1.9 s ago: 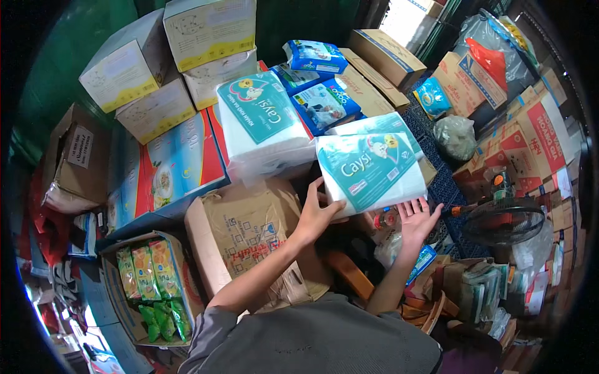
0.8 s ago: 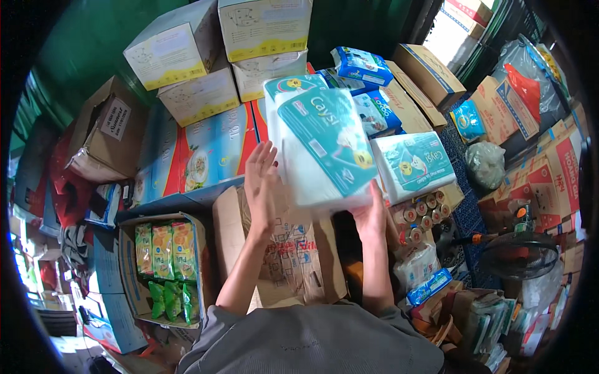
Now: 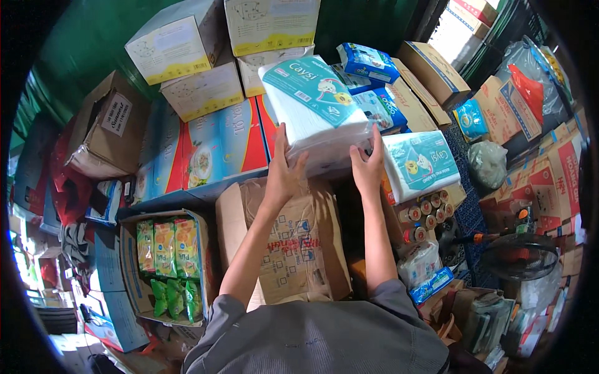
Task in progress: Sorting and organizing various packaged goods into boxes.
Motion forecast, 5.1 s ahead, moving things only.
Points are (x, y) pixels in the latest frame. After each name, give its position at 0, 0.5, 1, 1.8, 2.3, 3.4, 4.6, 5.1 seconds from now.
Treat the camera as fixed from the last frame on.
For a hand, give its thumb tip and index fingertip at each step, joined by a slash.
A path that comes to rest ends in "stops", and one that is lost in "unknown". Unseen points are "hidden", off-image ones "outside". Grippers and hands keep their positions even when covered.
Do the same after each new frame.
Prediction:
teal and white Caysi tissue pack: (421, 165) (421, 165) (421, 165) (419, 162) (415, 169) (377, 199) (320, 92) (320, 92)
left hand: (307, 154)/(280, 126) (306, 148)/(285, 119) (303, 153)/(278, 122) (357, 206)/(362, 194) (385, 188)/(382, 184) (262, 180)/(312, 171) (291, 157)/(261, 119) (267, 243)/(238, 216)
right hand: (353, 146)/(373, 125) (363, 143)/(375, 128) (355, 149)/(370, 128) (394, 187)/(417, 166) (392, 200)/(410, 183) (446, 222)/(424, 202) (365, 147)/(391, 125) (317, 239)/(331, 213)

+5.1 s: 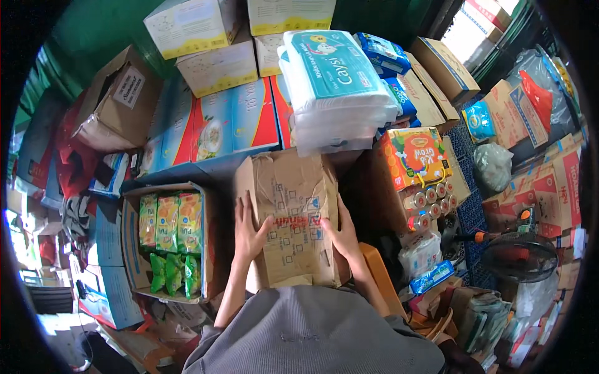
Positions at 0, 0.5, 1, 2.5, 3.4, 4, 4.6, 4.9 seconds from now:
left hand: (272, 220)/(245, 192) (266, 223)/(248, 195) (271, 223)/(260, 193) (257, 229)/(238, 199) (244, 220)/(226, 199) (222, 209)/(202, 189) (211, 215)/(195, 197) (212, 207)/(195, 185)
right hand: (322, 220)/(338, 195) (328, 220)/(352, 197) (321, 218)/(354, 187) (318, 211)/(333, 183) (361, 199)/(358, 208) (376, 199)/(378, 206) (381, 196)/(385, 195) (382, 195)/(390, 190)

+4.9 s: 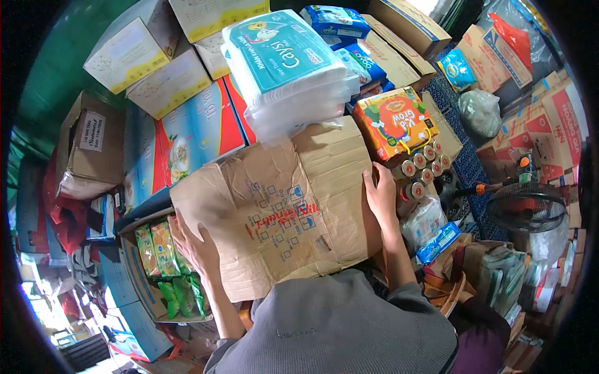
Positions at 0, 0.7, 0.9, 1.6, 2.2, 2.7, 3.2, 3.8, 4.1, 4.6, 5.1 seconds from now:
orange Kid Grow gift box: (395, 125) (393, 122) (393, 123) (438, 98) (211, 100) (187, 150) (202, 130) (204, 124) (198, 129) stops
left hand: (197, 225)/(175, 209) (390, 146)/(378, 133) (389, 137)/(378, 132) (421, 167)/(403, 132) (147, 166)/(138, 148) (157, 178)/(137, 175) (186, 159)/(168, 152) (191, 150)/(173, 142) (189, 146)/(164, 127) (377, 189)/(387, 160) (404, 179)/(406, 162)
right hand: (367, 171)/(374, 163) (423, 104)/(431, 103) (419, 104)/(421, 115) (480, 64)/(476, 71) (308, 167)/(312, 93) (222, 156)/(224, 120) (220, 170)/(217, 139) (230, 183)/(222, 158) (315, 177)/(312, 171) (413, 187)/(432, 191) (405, 189)/(421, 188)

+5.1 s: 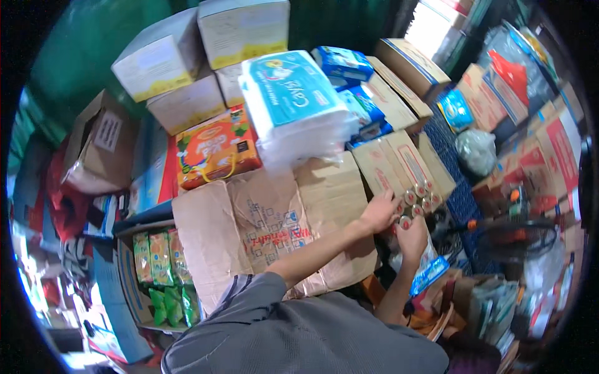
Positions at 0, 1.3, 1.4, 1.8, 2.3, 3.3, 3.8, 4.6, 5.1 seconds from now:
small gold-lidded jar: (397, 205) (225, 131) (227, 130) (231, 122) (233, 117) stops
small gold-lidded jar: (405, 223) (228, 156) (230, 154) (230, 143) (233, 133) stops
left hand: (396, 215)/(399, 199) (234, 144)/(227, 126) (236, 141)/(229, 123) (233, 131)/(232, 110) (235, 125)/(233, 111) (233, 117)/(234, 110) (222, 109)/(215, 95) (404, 212)/(411, 195) (395, 212)/(399, 197)
right hand: (396, 224)/(411, 224) (242, 176)/(242, 149) (243, 175)/(243, 147) (234, 158)/(239, 135) (239, 146)/(238, 131) (233, 165)/(244, 130) (311, 197)/(306, 182) (407, 212)/(422, 207) (407, 216)/(417, 209)

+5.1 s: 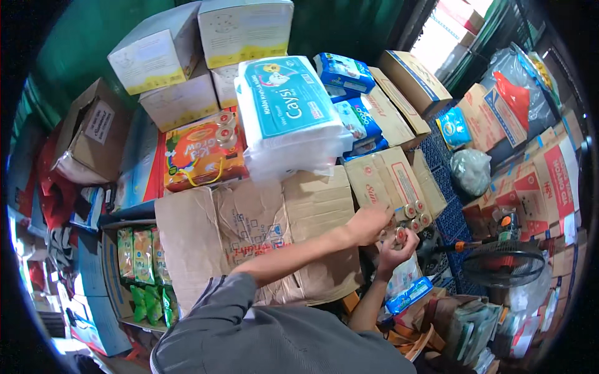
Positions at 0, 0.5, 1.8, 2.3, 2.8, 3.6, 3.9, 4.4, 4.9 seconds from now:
small gold-lidded jar: (388, 221) (253, 183) (208, 129) (207, 127) stops
small gold-lidded jar: (401, 237) (300, 227) (205, 150) (208, 144) (207, 142) stops
left hand: (382, 231)/(388, 216) (254, 203)/(253, 170) (200, 124)/(205, 120) (191, 118)/(201, 107) (194, 118)/(205, 107) (201, 116)/(209, 106) (192, 119)/(190, 105) (305, 194)/(312, 190) (399, 229)/(411, 208)
right hand: (394, 235)/(405, 230) (292, 227)/(295, 212) (195, 183)/(197, 173) (207, 171)/(212, 159) (200, 168)/(208, 156) (220, 196)/(220, 182) (333, 215)/(324, 202) (411, 226)/(420, 231) (404, 228)/(417, 233)

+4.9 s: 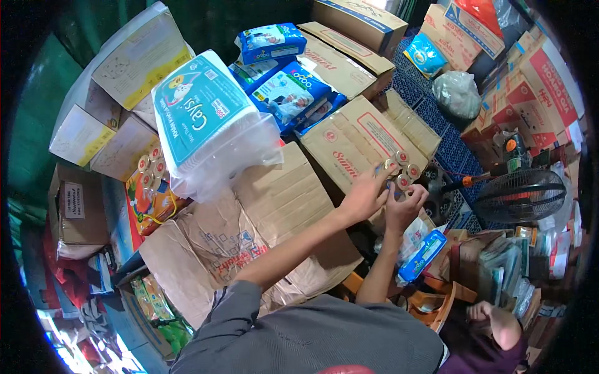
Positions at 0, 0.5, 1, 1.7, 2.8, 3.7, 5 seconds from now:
small gold-lidded jar: (390, 167) (387, 166) (308, 185) (135, 225) (142, 176) (146, 172) (146, 169)
small gold-lidded jar: (403, 183) (401, 181) (377, 180) (186, 233) (164, 209) (155, 195) (155, 184)
left hand: (386, 190)/(392, 164) (385, 181)/(388, 161) (352, 187)/(353, 172) (145, 239)/(134, 211) (149, 179)/(136, 164) (133, 169)/(139, 165) (129, 172)/(132, 165)
right hand: (394, 185)/(410, 187) (392, 184)/(408, 185) (366, 187)/(384, 185) (182, 243)/(169, 223) (153, 219)/(148, 212) (153, 224)/(148, 219) (171, 230)/(164, 222)

